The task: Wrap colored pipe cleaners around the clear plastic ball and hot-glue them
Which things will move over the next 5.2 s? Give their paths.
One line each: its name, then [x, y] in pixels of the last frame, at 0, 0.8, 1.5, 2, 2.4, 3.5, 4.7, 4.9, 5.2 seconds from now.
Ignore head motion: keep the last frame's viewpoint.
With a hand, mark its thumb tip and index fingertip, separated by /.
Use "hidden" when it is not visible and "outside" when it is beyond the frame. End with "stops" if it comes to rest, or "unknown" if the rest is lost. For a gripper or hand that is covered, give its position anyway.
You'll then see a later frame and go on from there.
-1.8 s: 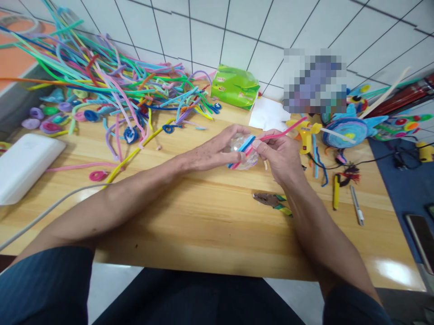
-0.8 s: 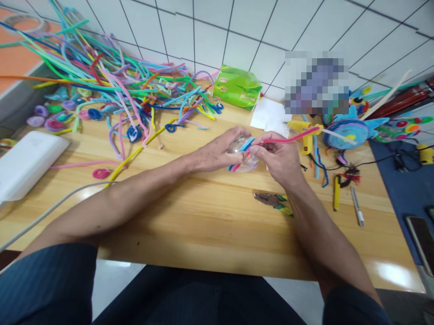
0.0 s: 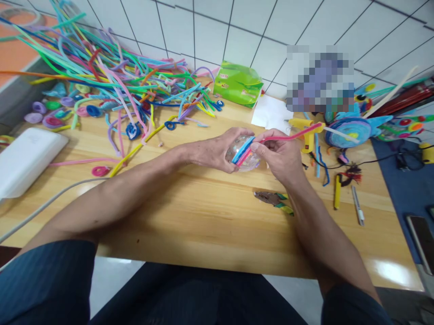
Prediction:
hot pink pipe cleaner: [278, 139] [278, 138] [278, 136] [273, 138] [271, 138] [267, 138] [265, 138] stops
left hand: [239, 174]/[254, 139] [245, 169]/[254, 141] [250, 164]/[256, 138] [247, 155]/[252, 136] [247, 156]/[254, 135] [247, 155]/[252, 134] [249, 155]/[253, 131] [249, 157]/[252, 133] [252, 162]/[254, 131]

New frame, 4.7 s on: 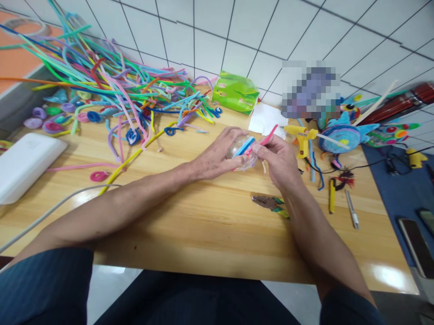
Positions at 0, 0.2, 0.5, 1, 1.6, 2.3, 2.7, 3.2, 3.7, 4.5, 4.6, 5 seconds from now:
hot pink pipe cleaner: [262, 144] [261, 144] [260, 144] [261, 142] [256, 144] [251, 151] stops
left hand: [246, 160]/[250, 138] [246, 162]/[249, 139] [249, 167]/[251, 137] [246, 163]/[251, 136] [246, 158]/[247, 141] [244, 160]/[248, 142] [246, 161]/[248, 142] [247, 164]/[251, 146] [246, 171]/[253, 143] [248, 163]/[249, 141] [248, 163]/[250, 140] [252, 165]/[250, 142]
right hand: [248, 146]/[256, 148] [246, 149]/[255, 149] [246, 148]/[253, 148] [249, 147]/[257, 147] [248, 148]/[253, 145] [255, 148]/[255, 151] [255, 151]/[256, 153] [251, 154]/[258, 154] [250, 155]/[258, 151] [251, 154]/[257, 152] [252, 153]/[258, 151] [249, 155]/[256, 152]

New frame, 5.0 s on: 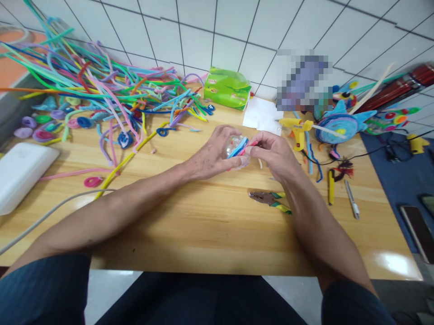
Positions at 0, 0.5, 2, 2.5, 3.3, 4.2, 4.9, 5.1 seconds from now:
hot pink pipe cleaner: [246, 149] [245, 148] [244, 151] [242, 148] [240, 147] stops
small metal scissors: hidden hidden hidden hidden hidden [296, 177] [250, 152] [249, 153]
left hand: [245, 161]/[243, 137] [240, 158]/[242, 132] [240, 160]/[241, 136] [239, 159]/[239, 134] [238, 151]/[239, 135] [236, 154]/[236, 135] stops
right hand: [242, 151]/[249, 147] [246, 146]/[251, 145] [248, 151]/[247, 153] [245, 145]/[247, 139] [255, 140]/[259, 134] [284, 175]/[286, 177] [247, 156]/[244, 154] [246, 155]/[243, 154]

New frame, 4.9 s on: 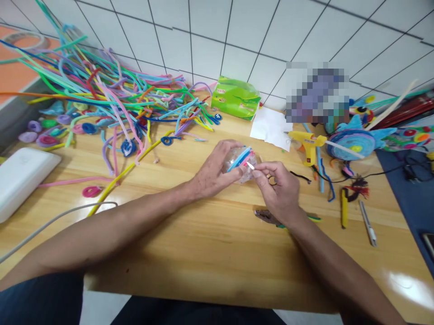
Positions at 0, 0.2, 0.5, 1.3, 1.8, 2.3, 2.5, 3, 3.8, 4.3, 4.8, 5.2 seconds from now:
small metal scissors: [259, 171] [258, 172] [258, 171] [259, 172] [261, 171] [260, 173] [260, 174] [259, 175] [259, 178] [258, 178] [272, 181] [275, 199]
right hand: [255, 172]/[251, 171] [254, 171]/[250, 170] [253, 172]/[251, 171] [252, 171]/[250, 173] [254, 170]/[251, 171] [254, 171]/[252, 173] [253, 172]/[252, 174] [253, 174]/[251, 178] [254, 175]/[252, 179] [253, 177]/[250, 181] [272, 180]/[272, 184] [304, 163]/[313, 158]

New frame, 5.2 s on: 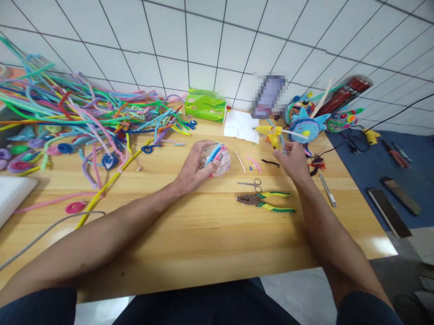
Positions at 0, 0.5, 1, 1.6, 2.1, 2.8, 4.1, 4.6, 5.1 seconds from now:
yellow hot glue gun: [272, 134] [275, 124] [260, 138] [254, 141] stops
right hand: [272, 151]/[279, 146] [266, 133]/[270, 135] [245, 155]/[254, 154] [245, 154]/[250, 153] [247, 154]/[249, 155] [247, 155]/[252, 157] stops

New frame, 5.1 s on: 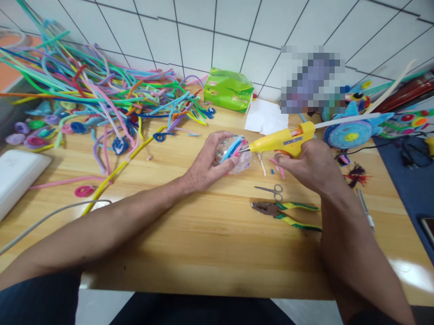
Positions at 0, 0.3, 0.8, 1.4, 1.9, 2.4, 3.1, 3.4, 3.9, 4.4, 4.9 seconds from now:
small metal scissors: [272, 190] [272, 190] [272, 190] [272, 190] [270, 181] [254, 167] [252, 167] [253, 166] [254, 167] [255, 166] [255, 170]
yellow hot glue gun: [286, 141] [288, 139] [325, 129] [311, 136] stops
left hand: [237, 161]/[233, 137] [237, 161]/[233, 137] [237, 163]/[234, 137] [236, 163]/[234, 138] [237, 163]/[237, 139] [239, 164]/[238, 139] [240, 165]/[237, 137] [236, 167]/[238, 138] [235, 165]/[240, 139] [238, 171]/[242, 139] [237, 165]/[239, 138]
right hand: [274, 155]/[281, 157] [279, 154]/[283, 156] [310, 136]/[310, 135] [295, 171]/[298, 166] [272, 182]/[274, 186] [256, 170]/[247, 167] stops

